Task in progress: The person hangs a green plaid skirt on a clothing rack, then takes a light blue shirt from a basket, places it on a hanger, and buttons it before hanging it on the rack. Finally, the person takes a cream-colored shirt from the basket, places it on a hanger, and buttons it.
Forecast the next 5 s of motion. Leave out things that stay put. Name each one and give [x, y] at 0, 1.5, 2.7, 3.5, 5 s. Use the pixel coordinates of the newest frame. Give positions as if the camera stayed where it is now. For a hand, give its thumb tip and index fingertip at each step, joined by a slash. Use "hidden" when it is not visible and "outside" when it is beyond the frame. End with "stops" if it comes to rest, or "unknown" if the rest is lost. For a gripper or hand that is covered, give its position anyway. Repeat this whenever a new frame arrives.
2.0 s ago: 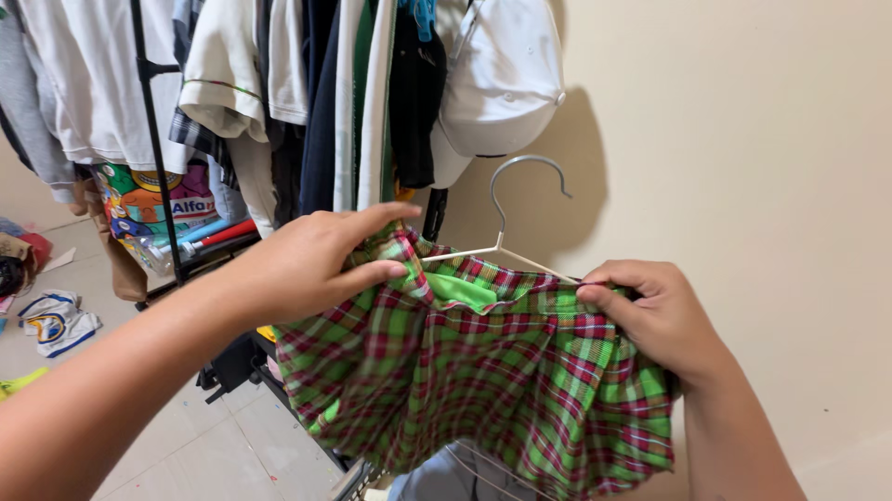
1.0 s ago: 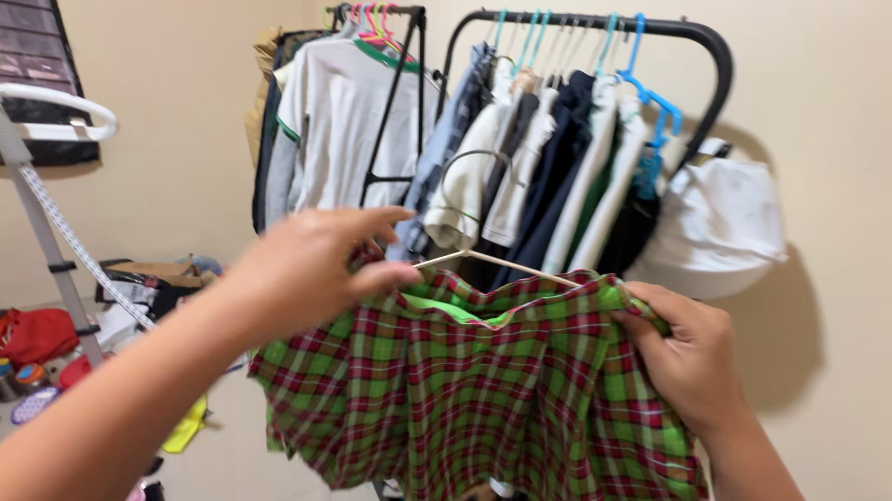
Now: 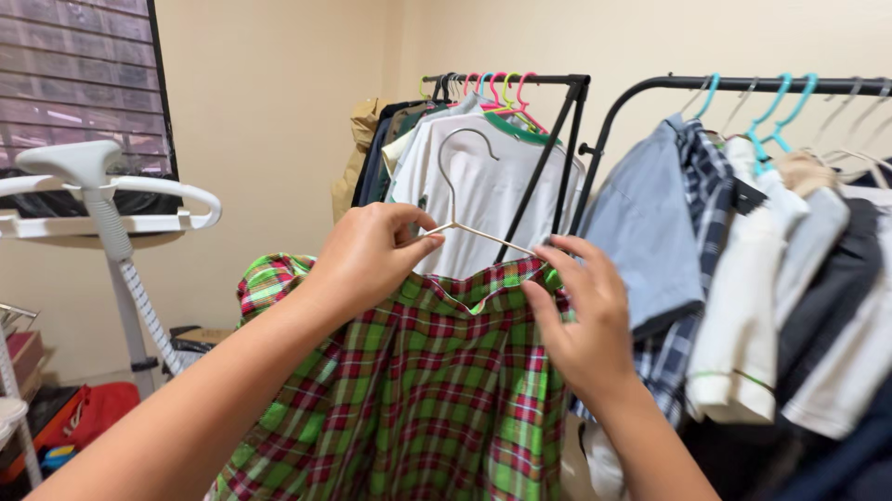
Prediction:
green plaid skirt: [404, 390] [483, 205] [464, 217] [445, 206] [445, 206]
white wire hanger: [454, 228] [502, 120] [490, 113] stops
left hand: [440, 239]/[428, 229] [429, 180]/[430, 161] [405, 238]/[407, 208] [489, 257]/[488, 224] outside/[690, 398]
right hand: [531, 287]/[542, 255] [561, 130]/[565, 133] [475, 216]/[508, 189] [532, 248]/[539, 224] outside

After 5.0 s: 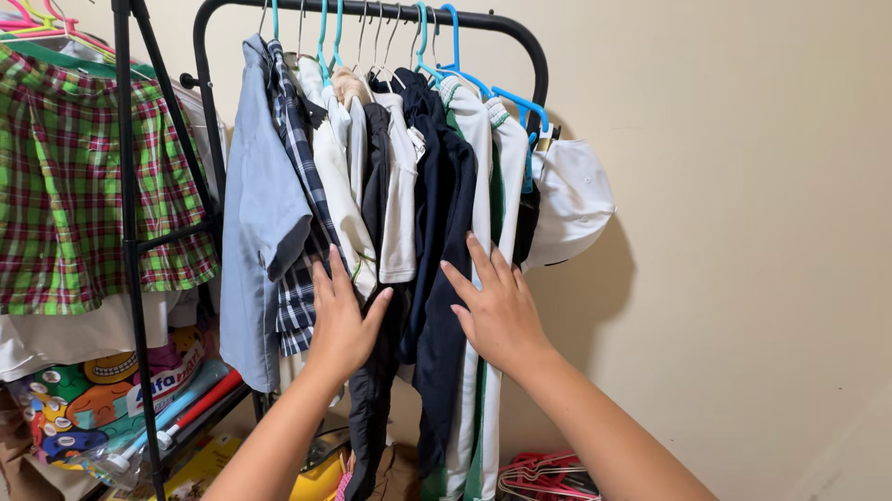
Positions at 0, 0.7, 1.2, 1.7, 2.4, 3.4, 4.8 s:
light blue shirt with plaid trim: hidden [551, 477] [551, 477] [551, 477] [544, 443] [582, 406] [543, 458]
white wire hanger: hidden hidden hidden [553, 426] [553, 426] [563, 418] [573, 410]
left hand: [389, 292]/[328, 248] [437, 311]/[387, 264] [468, 382]/[434, 356] [487, 485]/[460, 454] outside [473, 474]/[480, 427] [482, 480]/[468, 500]
right hand: [454, 310]/[444, 264] [467, 326]/[462, 286] [535, 392]/[529, 374] [565, 474]/[559, 442] [576, 449]/[574, 440] [585, 445]/[579, 436] [588, 433]/[585, 429]

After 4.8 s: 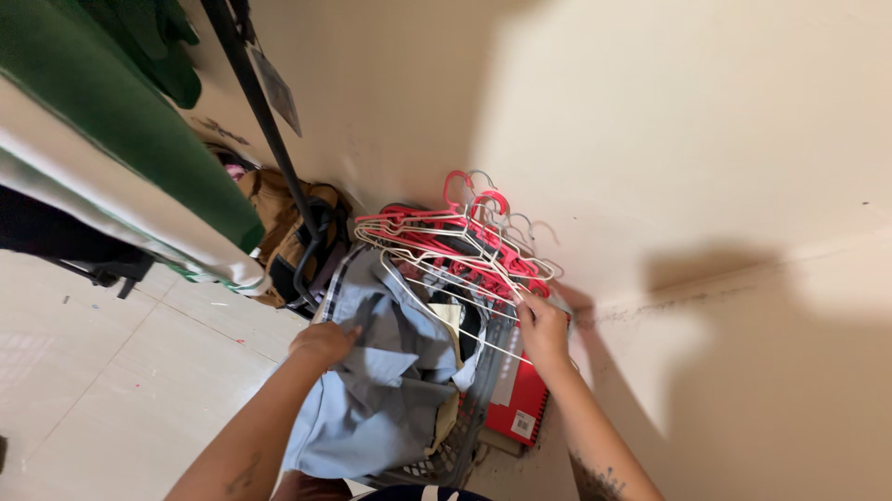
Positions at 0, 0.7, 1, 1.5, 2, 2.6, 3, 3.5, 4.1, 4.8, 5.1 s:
light blue shirt with plaid trim: [379, 373] [331, 417] [232, 486] outside outside hidden [222, 445] [299, 474] [331, 407] [332, 407] [302, 409]
white wire hanger: [481, 285] [470, 360] hidden hidden hidden hidden hidden [137, 442] [321, 302] [326, 324] [254, 383]
left hand: [355, 334]/[334, 353] [259, 316]/[273, 286] [197, 301]/[289, 229] [161, 322]/[304, 183] outside/[392, 200] unknown
right hand: [517, 302]/[516, 294] [555, 333]/[545, 321] [628, 422]/[624, 387] outside outside outside [601, 330]/[545, 313] [618, 348]/[590, 319] [385, 368]/[415, 333] [343, 380]/[383, 332] [360, 361]/[378, 355]

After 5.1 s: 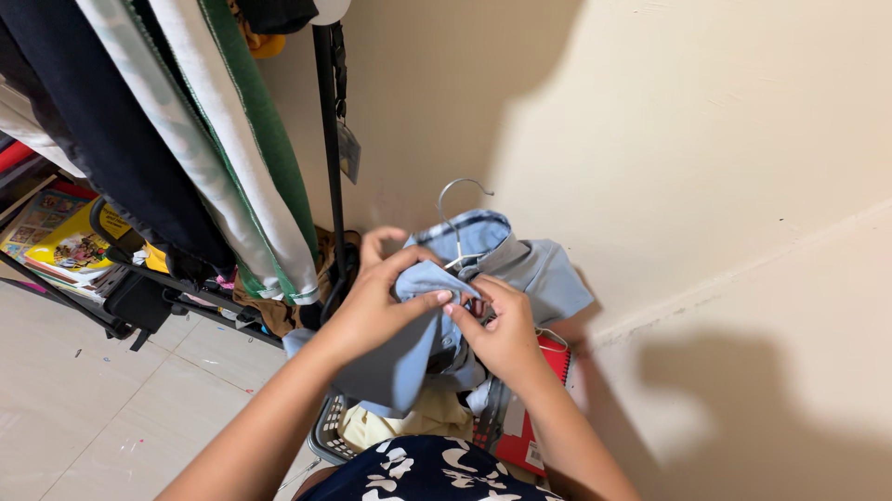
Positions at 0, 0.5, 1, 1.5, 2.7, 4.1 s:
light blue shirt with plaid trim: [439, 313] [433, 339] [426, 317] [426, 321] [426, 301] [414, 355]
white wire hanger: [460, 259] [445, 287] [380, 246] [390, 249] [371, 257] [441, 261]
left hand: [444, 297]/[436, 260] [402, 331]/[430, 306] [405, 271]/[412, 267] [416, 268]/[422, 267] [412, 284]/[413, 272] [435, 339]/[442, 320]
right hand: [450, 308]/[462, 304] [478, 286]/[494, 299] [469, 274]/[468, 277] [463, 268]/[464, 264] [423, 289]/[421, 280] [445, 323]/[442, 302]

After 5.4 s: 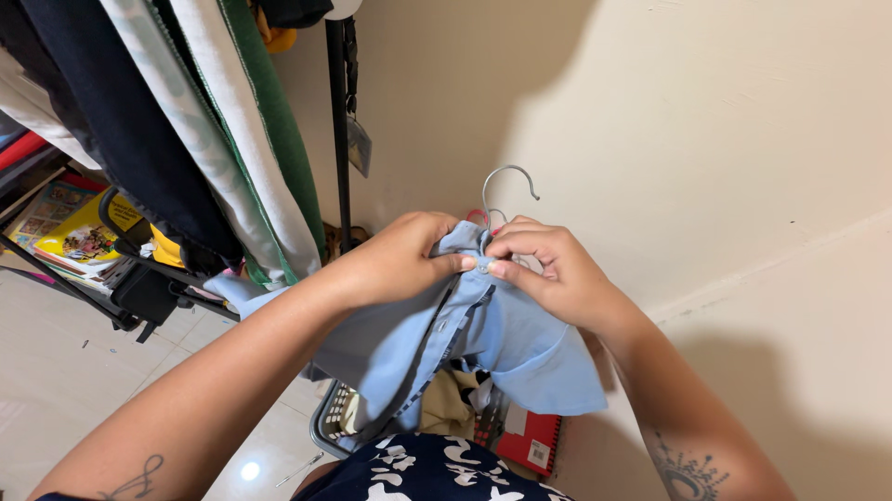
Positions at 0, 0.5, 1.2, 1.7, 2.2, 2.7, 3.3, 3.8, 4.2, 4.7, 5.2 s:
light blue shirt with plaid trim: [453, 327] [451, 328] [439, 302] [474, 302] [483, 286] [495, 294] [469, 337] [449, 341] [427, 355] [431, 349] [423, 343]
white wire hanger: [488, 230] [490, 232] [496, 188] [515, 181] [548, 178] [550, 174] [457, 243] [432, 253] [437, 272] [440, 258] [444, 241]
left hand: [475, 265]/[470, 253] [486, 281]/[473, 253] [474, 245]/[455, 177] [473, 284]/[464, 271] [456, 309]/[493, 273] [474, 273]/[482, 265] [469, 310]/[467, 294] [448, 319]/[444, 304] [429, 331]/[425, 317] [426, 326]/[428, 322] [447, 311]/[449, 288]
right hand: [493, 272]/[483, 264] [493, 271]/[488, 279] [511, 253]/[512, 246] [522, 241]/[524, 256] [545, 235]/[548, 234] [554, 232]/[567, 232] [479, 293]/[472, 290] [463, 335]/[471, 320] [474, 321]/[468, 320] [486, 306]/[474, 307] [457, 311]/[461, 307]

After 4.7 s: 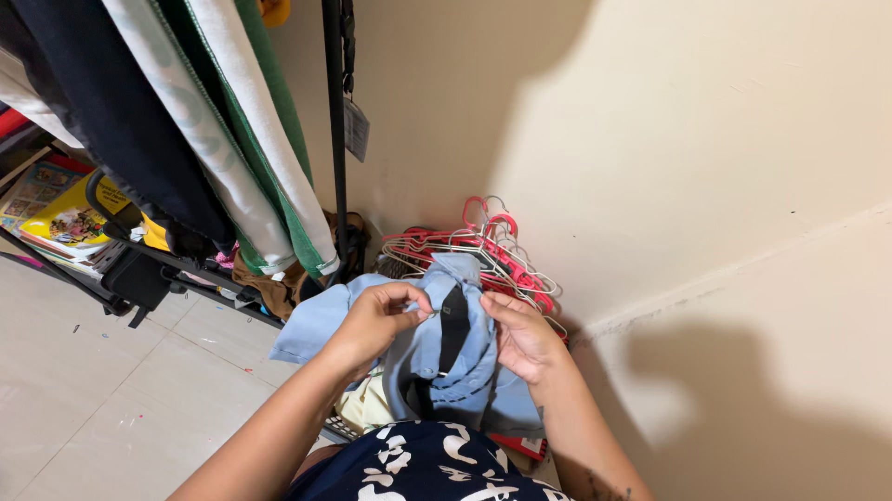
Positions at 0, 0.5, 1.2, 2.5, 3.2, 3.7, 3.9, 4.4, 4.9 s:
light blue shirt with plaid trim: [432, 341] [424, 335] [419, 328] [435, 329] [434, 328] [427, 332] [434, 332] stops
white wire hanger: [438, 250] [442, 233] [425, 230] [405, 236] [403, 238] [446, 231] [428, 233] stops
left hand: [427, 318]/[428, 314] [447, 302]/[449, 280] [428, 285]/[428, 266] [439, 293]/[439, 271] [452, 310]/[442, 285] [461, 310]/[459, 288] [451, 300]/[452, 287] [470, 316]/[465, 294] [463, 312]/[467, 296]
right hand: [485, 296]/[474, 297] [457, 303]/[461, 298] [447, 328]/[450, 315] [495, 280]/[495, 277] [483, 286]/[478, 288] [489, 291]/[493, 284] [499, 297]/[492, 285] [489, 308]/[487, 276] [492, 303]/[490, 266]

